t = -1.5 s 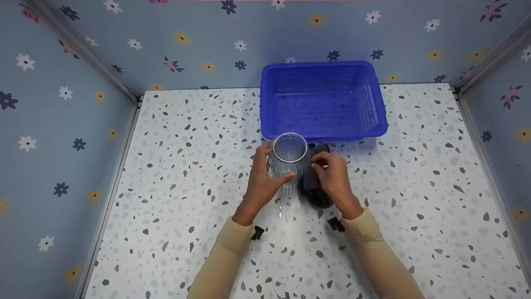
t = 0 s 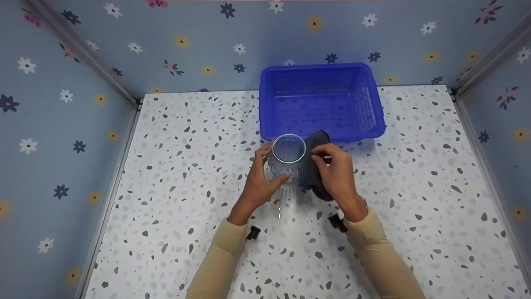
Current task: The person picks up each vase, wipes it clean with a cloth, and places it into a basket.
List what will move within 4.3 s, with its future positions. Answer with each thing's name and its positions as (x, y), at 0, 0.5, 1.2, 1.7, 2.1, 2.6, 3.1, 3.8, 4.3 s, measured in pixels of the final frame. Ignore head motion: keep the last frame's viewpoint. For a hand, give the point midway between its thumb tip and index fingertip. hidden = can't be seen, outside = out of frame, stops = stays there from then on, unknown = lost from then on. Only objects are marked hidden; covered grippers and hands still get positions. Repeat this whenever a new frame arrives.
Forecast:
dark gray cloth: (314, 166) (314, 168) (313, 166) (313, 172) (312, 178) (311, 182) (312, 172) (312, 170) (311, 180)
right hand: (306, 149) (304, 153) (302, 151) (305, 155) (304, 161) (301, 167) (304, 154) (303, 152) (303, 164)

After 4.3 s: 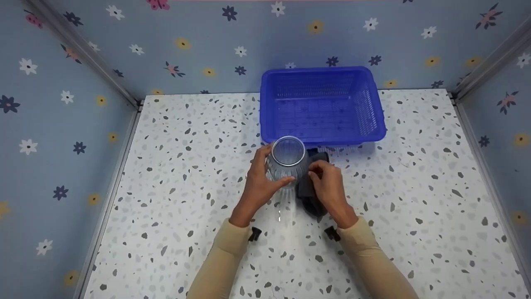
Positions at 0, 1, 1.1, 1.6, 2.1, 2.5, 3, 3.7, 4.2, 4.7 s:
dark gray cloth: (311, 183) (313, 178) (313, 176) (314, 169) (313, 174) (312, 181) (313, 178) (313, 169) (314, 176) (311, 182)
right hand: (304, 167) (306, 160) (306, 158) (305, 152) (305, 157) (302, 165) (304, 160) (303, 150) (305, 160) (301, 168)

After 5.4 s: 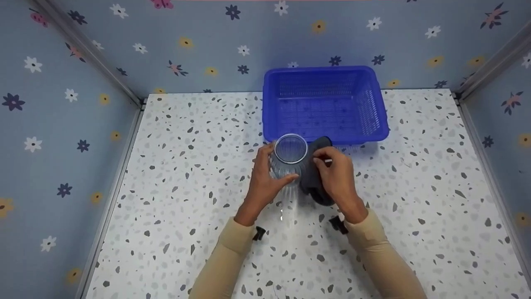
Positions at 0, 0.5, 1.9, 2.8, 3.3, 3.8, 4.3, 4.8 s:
dark gray cloth: (316, 170) (316, 168) (314, 179) (315, 168) (316, 173) (312, 183) (313, 183) (314, 169)
right hand: (308, 153) (306, 150) (307, 161) (305, 149) (308, 155) (304, 167) (304, 165) (305, 150)

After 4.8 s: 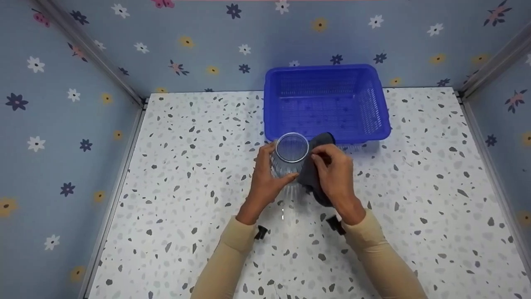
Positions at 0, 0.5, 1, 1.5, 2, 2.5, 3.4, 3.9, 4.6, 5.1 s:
dark gray cloth: (315, 169) (316, 170) (316, 173) (315, 170) (316, 173) (315, 180) (315, 177) (315, 170) (315, 176) (313, 183)
right hand: (306, 149) (308, 151) (305, 154) (304, 153) (306, 156) (305, 165) (307, 160) (304, 149) (307, 158) (302, 170)

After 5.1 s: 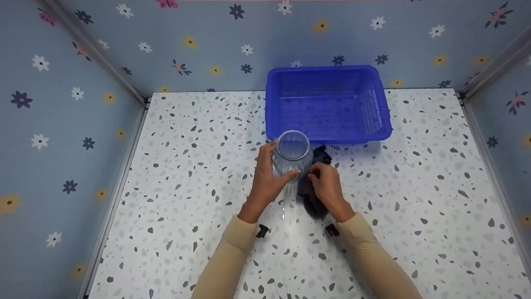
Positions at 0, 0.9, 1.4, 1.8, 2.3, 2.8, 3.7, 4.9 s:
dark gray cloth: (314, 183) (314, 169) (315, 169) (316, 174) (313, 181) (315, 179) (316, 171) (317, 173)
right hand: (303, 169) (305, 149) (306, 150) (309, 156) (304, 168) (307, 161) (308, 153) (309, 153)

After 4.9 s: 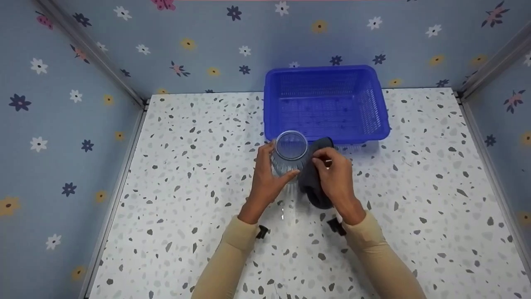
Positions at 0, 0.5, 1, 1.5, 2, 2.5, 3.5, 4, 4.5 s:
right hand: (307, 153) (304, 149) (307, 160) (303, 167) (306, 152) (304, 148) (302, 168) (306, 160) (308, 150)

